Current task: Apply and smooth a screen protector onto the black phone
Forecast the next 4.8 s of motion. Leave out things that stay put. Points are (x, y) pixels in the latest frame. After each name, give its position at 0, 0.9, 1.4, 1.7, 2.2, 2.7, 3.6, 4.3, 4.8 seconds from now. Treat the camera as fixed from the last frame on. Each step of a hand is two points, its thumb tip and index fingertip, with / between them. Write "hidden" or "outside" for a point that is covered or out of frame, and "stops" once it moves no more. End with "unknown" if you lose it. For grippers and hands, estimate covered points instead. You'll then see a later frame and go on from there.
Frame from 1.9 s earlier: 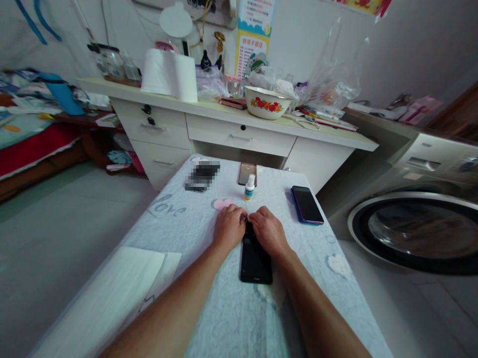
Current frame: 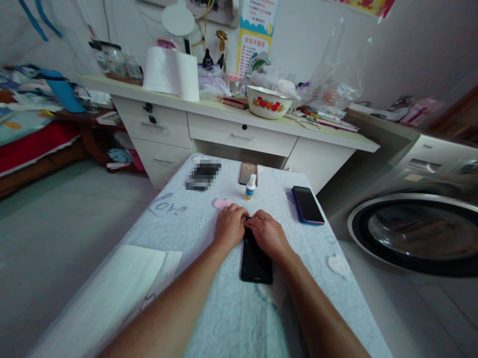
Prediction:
small orange wiping cloth: (247, 223) (248, 231) (246, 253) (248, 250) (260, 226) (252, 235) (255, 226) (245, 263) (246, 267)
right hand: (251, 225)/(245, 227) (250, 232)/(245, 236) (255, 254)/(247, 263) (255, 249)/(247, 255) (263, 225)/(259, 226) (258, 239)/(249, 240) (258, 229)/(253, 230) (252, 264)/(246, 272) (252, 265)/(244, 272)

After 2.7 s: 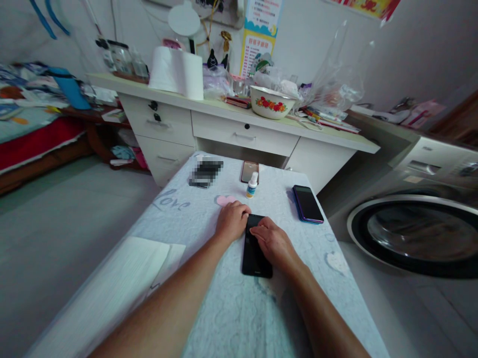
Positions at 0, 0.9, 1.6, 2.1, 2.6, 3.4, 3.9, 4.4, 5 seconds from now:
small orange wiping cloth: (252, 231) (256, 222) (246, 257) (247, 261) (248, 246) (247, 276) (249, 253) (245, 268) (247, 239)
right hand: (258, 234)/(250, 236) (259, 225)/(253, 226) (253, 257)/(247, 265) (253, 259)/(245, 266) (253, 247)/(247, 252) (254, 274)/(247, 285) (251, 252)/(249, 256) (249, 267)/(248, 277) (248, 238)/(247, 243)

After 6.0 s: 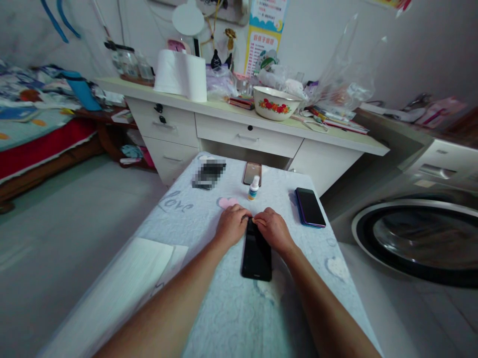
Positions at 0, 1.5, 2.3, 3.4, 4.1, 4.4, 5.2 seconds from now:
small orange wiping cloth: (255, 220) (255, 249) (260, 229) (262, 231) (262, 234) (262, 234) (271, 225)
right hand: (257, 220)/(253, 222) (256, 248)/(256, 250) (264, 231)/(258, 230) (264, 229)/(262, 222) (264, 236)/(263, 237) (265, 234)/(264, 229) (273, 228)/(274, 230)

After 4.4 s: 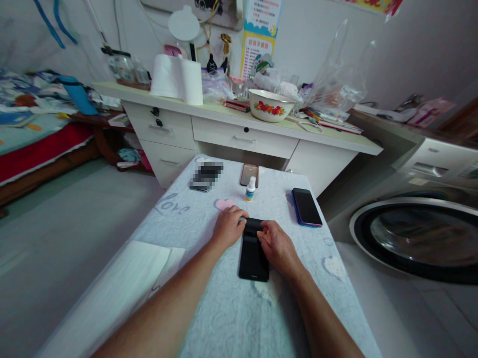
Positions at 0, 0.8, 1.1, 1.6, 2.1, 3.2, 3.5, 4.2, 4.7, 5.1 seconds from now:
small orange wiping cloth: (259, 235) (268, 225) (262, 230) (262, 232) (264, 235) (269, 231) (284, 228) (285, 229) (272, 230) (265, 235)
right hand: (262, 234)/(260, 229) (269, 229)/(270, 230) (264, 232)/(264, 234) (266, 235)/(261, 235) (269, 239)/(261, 236) (271, 233)/(271, 236) (286, 225)/(287, 229) (287, 229)/(287, 231) (275, 231)/(277, 233) (268, 236)/(268, 240)

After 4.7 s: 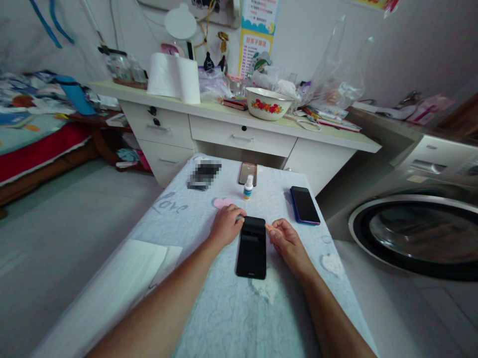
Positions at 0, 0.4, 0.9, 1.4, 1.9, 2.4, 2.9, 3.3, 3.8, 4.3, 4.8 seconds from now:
small orange wiping cloth: (269, 228) (262, 233) (260, 234) (260, 231) (258, 234) (251, 243) (262, 227) (261, 220) (246, 217) (253, 218) (247, 217)
right hand: (272, 229)/(274, 231) (265, 234)/(266, 238) (264, 234)/(259, 232) (262, 235)/(262, 235) (261, 238)/(253, 236) (256, 248)/(248, 253) (265, 231)/(259, 232) (263, 220)/(257, 224) (249, 218)/(245, 221) (255, 219)/(252, 222) (249, 218)/(247, 223)

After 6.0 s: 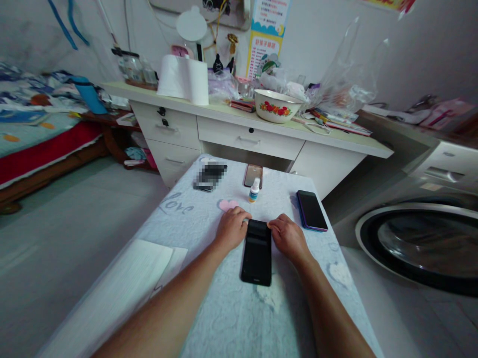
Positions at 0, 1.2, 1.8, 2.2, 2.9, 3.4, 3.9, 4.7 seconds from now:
small orange wiping cloth: (269, 225) (256, 222) (248, 234) (247, 240) (250, 225) (249, 239) (265, 226) (256, 227)
right hand: (273, 226)/(268, 227) (258, 223)/(255, 226) (252, 235)/(245, 238) (252, 241)/(245, 245) (253, 228)/(249, 230) (253, 241)/(248, 246) (268, 226)/(264, 229) (259, 229)/(254, 230)

